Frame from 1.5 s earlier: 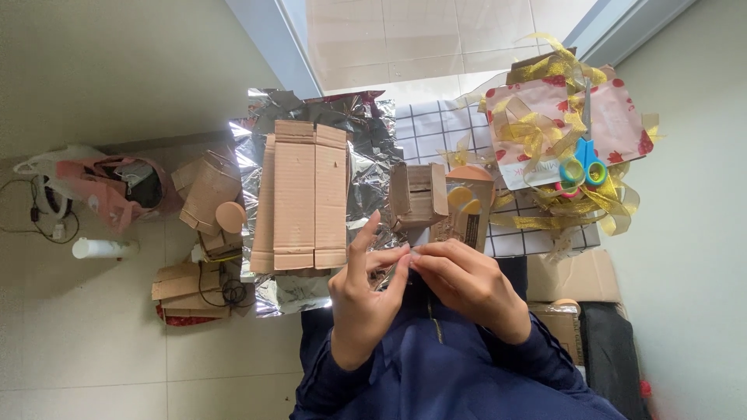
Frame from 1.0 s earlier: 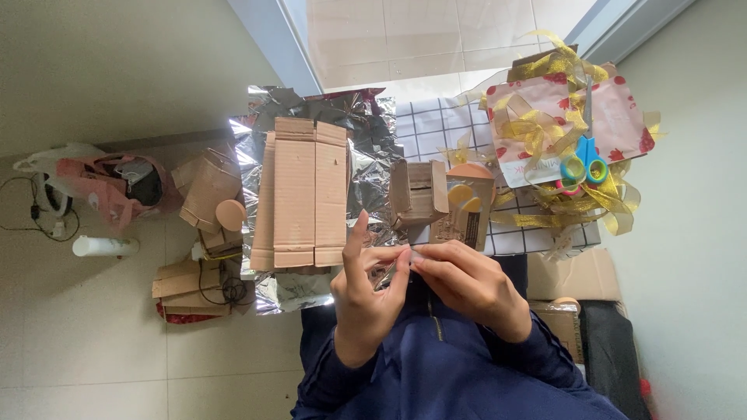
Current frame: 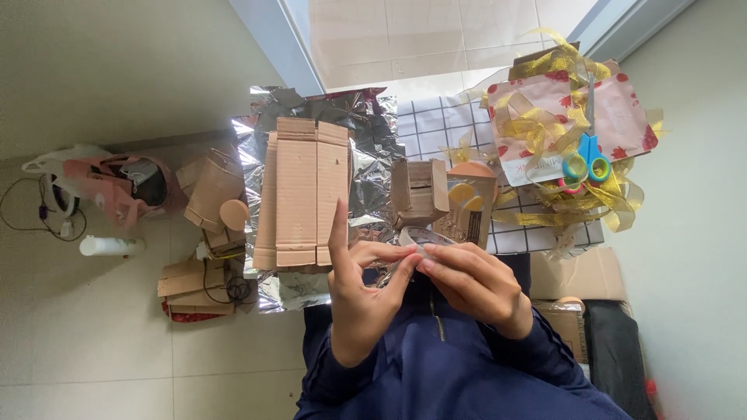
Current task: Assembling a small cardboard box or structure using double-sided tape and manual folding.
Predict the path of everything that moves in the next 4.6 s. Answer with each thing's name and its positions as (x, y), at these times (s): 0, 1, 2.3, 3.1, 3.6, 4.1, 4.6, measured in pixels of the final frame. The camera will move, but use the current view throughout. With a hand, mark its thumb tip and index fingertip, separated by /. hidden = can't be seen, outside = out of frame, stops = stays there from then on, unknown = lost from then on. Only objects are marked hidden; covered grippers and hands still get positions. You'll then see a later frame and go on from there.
roll of white double-sided tape: (417, 247) (423, 243) (424, 253) (450, 254) (452, 243) (439, 230) (450, 232)
small folded cardboard box: (419, 190) (419, 190) (419, 190) (419, 190) (419, 190) (418, 183) (400, 187)
left hand: (415, 257)/(337, 201) (414, 259)/(373, 225) (416, 248)/(374, 234) (430, 262)/(377, 233) (422, 251)/(396, 209) (410, 224)/(364, 165) (423, 233)/(391, 180)
right hand: (423, 267)/(424, 260) (428, 267)/(428, 259) (441, 253)/(431, 266) (456, 243)/(448, 240) (433, 221)/(439, 170) (425, 219)/(422, 136) (423, 225)/(435, 150)

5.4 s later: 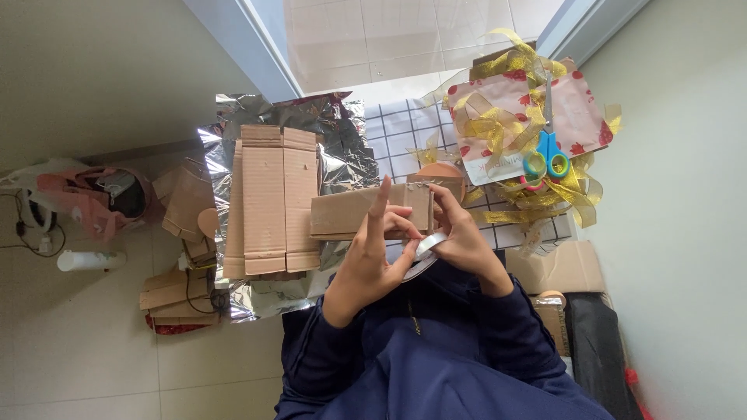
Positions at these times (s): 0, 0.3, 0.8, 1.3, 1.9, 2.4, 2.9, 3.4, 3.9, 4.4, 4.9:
roll of white double-sided tape: (423, 254) (437, 244) (460, 246) (457, 224) (426, 209) (423, 213) hidden hidden hidden hidden hidden
left hand: (414, 243)/(386, 176) (422, 236)/(401, 177) (432, 243)/(396, 180) (422, 214)/(385, 160) (411, 210)/(375, 159) (410, 216)/(371, 161) (410, 216)/(370, 160) (409, 215)/(371, 160) (409, 215)/(376, 162) (406, 212)/(384, 163) (414, 214)/(386, 164)
right hand: (420, 244)/(425, 189) (428, 244)/(425, 197) (451, 259)/(459, 200) (448, 215)/(445, 220) (440, 210)/(440, 216) stops

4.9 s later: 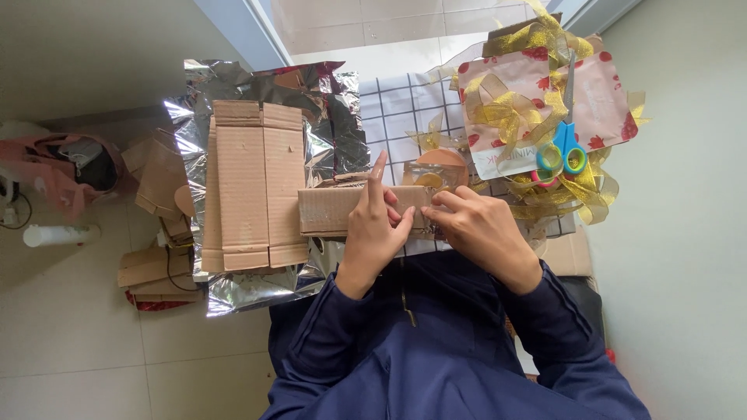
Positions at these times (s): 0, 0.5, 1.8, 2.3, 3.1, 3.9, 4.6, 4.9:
left hand: (410, 211)/(380, 153) (398, 209)/(381, 151) (397, 208)/(383, 151) (398, 207)/(382, 150) (397, 207)/(381, 151) stops
right hand: (441, 211)/(435, 219) (441, 209)/(430, 214) (438, 210)/(421, 209) (446, 211)/(425, 208) (444, 211)/(427, 214) (443, 209)/(421, 210) (438, 209)/(416, 206) (436, 208)/(411, 203)

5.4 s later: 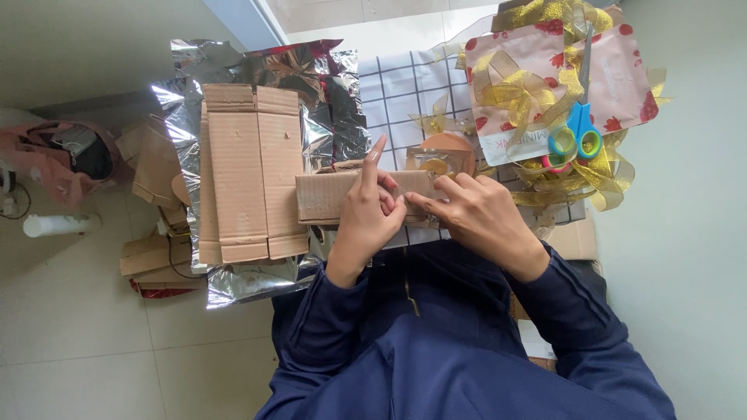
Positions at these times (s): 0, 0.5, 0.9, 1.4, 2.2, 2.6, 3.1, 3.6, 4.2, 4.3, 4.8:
roll of white double-sided tape: hidden hidden hidden hidden hidden hidden hidden (460, 199) (381, 191) (375, 192) (346, 197)
small folded cardboard box: (362, 196) (362, 196) (362, 196) (362, 196) (362, 196) (363, 200) (361, 200) (416, 195) (376, 214) (374, 215) (355, 213)
left hand: (397, 201)/(381, 137) (398, 201)/(381, 138) (397, 199)/(381, 138) (399, 200)/(382, 136) (398, 198)/(381, 137) (428, 227)/(429, 150) (429, 226)/(449, 149) (432, 226)/(369, 141) (408, 227)/(322, 148) (408, 232)/(316, 146) (394, 234)/(300, 142)
right hand: (439, 195)/(416, 194) (438, 197)/(419, 199) (439, 197)/(421, 199) (439, 198)/(420, 193) (446, 198)/(429, 197) (445, 200)/(431, 201) (451, 200)/(442, 202) (485, 194)/(490, 171) (419, 189)/(429, 168) (416, 191)/(425, 172) (385, 197)/(393, 172)

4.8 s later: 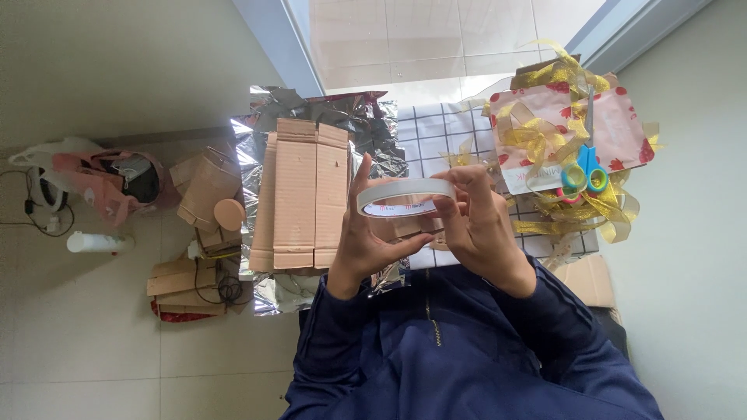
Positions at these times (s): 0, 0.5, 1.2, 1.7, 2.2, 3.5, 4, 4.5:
roll of white double-sided tape: (405, 198) (398, 196) (397, 192) (398, 192) (426, 192) (460, 203) stops
left hand: (432, 240)/(365, 159) (418, 240)/(364, 157) (409, 235)/(357, 155) (407, 231)/(357, 155) (404, 228)/(358, 154) stops
right hand: (438, 199)/(443, 182) (430, 192)/(433, 178) (423, 191)/(427, 176) (426, 191)/(427, 180) (457, 187)/(457, 178) (489, 197)/(492, 186) stops

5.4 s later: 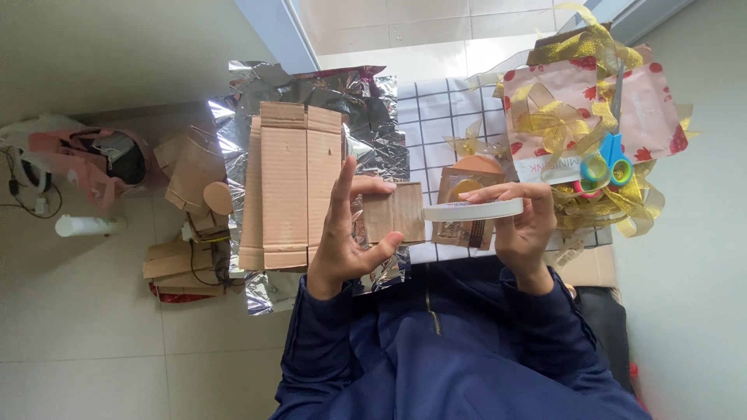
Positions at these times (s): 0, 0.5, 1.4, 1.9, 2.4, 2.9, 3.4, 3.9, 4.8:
roll of white double-sided tape: (473, 210) (472, 206) (461, 211) (464, 209) (469, 209) (471, 209) (473, 209) (465, 177) (412, 147)
small folded cardboard box: (393, 213) (394, 214) (394, 208) (396, 209) (396, 208) (394, 209) (398, 213) (404, 220) (415, 219)
left hand: (401, 235)/(352, 157) (403, 232)/(353, 155) (402, 228)/(355, 151) (404, 229)/(362, 152) (402, 229)/(361, 154) (405, 231)/(363, 157) (423, 245)/(373, 162) (443, 242)/(376, 180) (397, 239)/(361, 186)
right hand: (498, 203)/(503, 190) (484, 208)/(489, 179) (449, 202)/(427, 212) (454, 200)/(431, 210) (449, 197)/(426, 211) (439, 203)/(427, 215) (438, 213)/(427, 208) (400, 271)/(406, 224) (427, 246)/(425, 227)

